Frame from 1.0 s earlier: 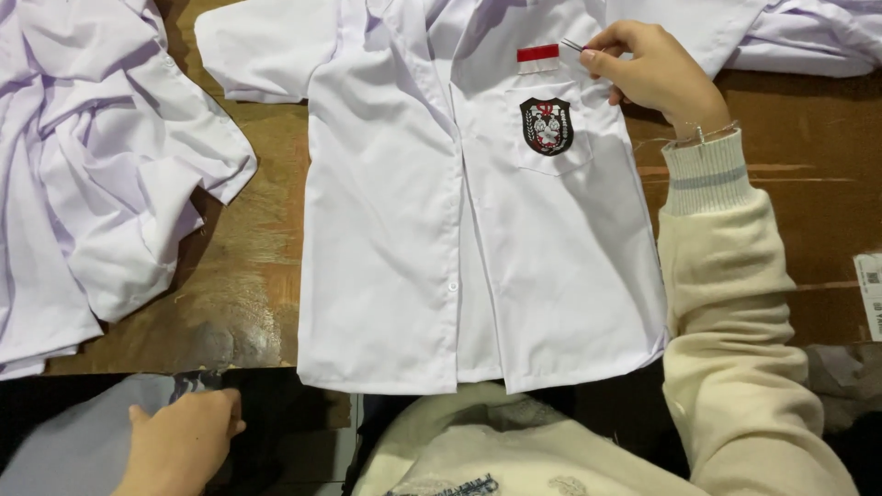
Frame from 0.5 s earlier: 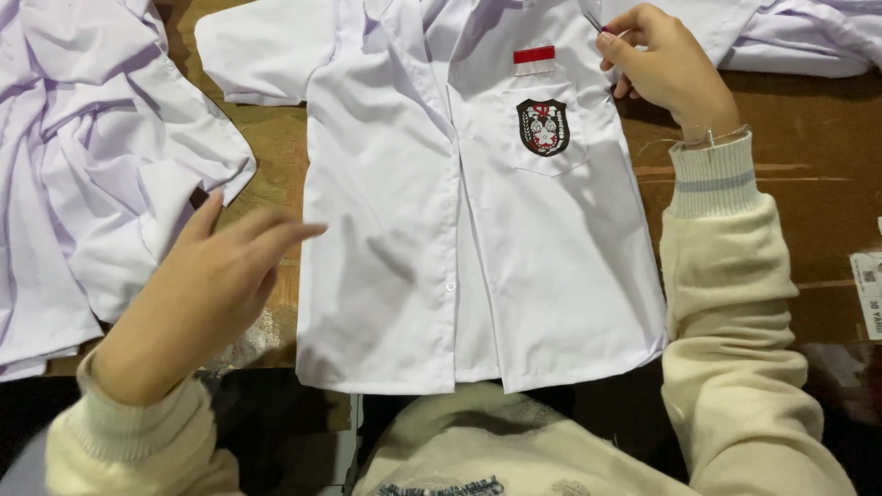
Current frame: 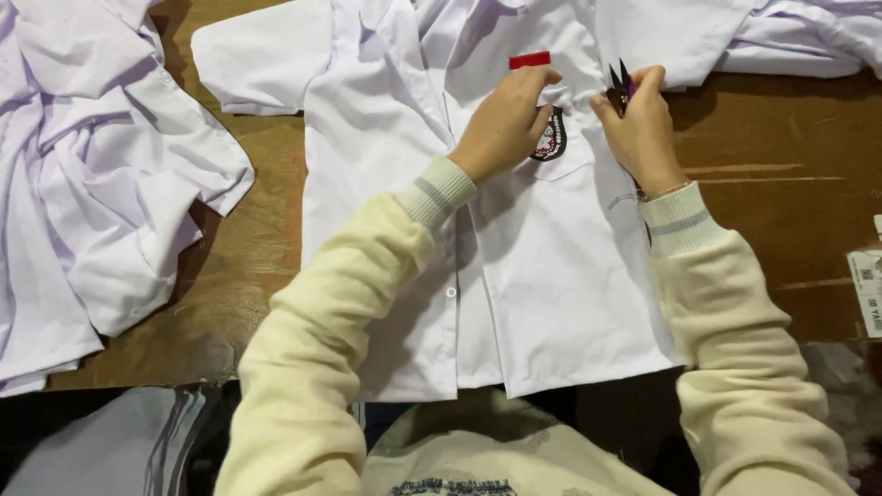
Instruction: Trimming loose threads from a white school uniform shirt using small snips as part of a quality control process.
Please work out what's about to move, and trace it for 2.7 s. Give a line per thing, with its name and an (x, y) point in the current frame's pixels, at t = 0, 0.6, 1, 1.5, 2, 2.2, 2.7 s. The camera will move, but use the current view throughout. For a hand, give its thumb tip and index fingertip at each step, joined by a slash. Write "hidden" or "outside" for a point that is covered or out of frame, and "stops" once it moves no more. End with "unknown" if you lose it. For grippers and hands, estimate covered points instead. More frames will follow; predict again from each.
small thread snips: (622, 87) (636, 94) (641, 83) (628, 83) stops
left hand: (546, 107)/(556, 80) (554, 156)/(526, 80) (554, 157)/(530, 86) (564, 150)/(545, 78) (568, 119)/(566, 74) (569, 120)/(562, 62) (565, 114)/(565, 106)
right hand: (592, 97)/(632, 86) (605, 113)/(627, 104) (599, 93)/(632, 91) (603, 88)/(627, 86) (602, 91)/(627, 88) (598, 95)/(628, 90) (597, 98)/(627, 92)

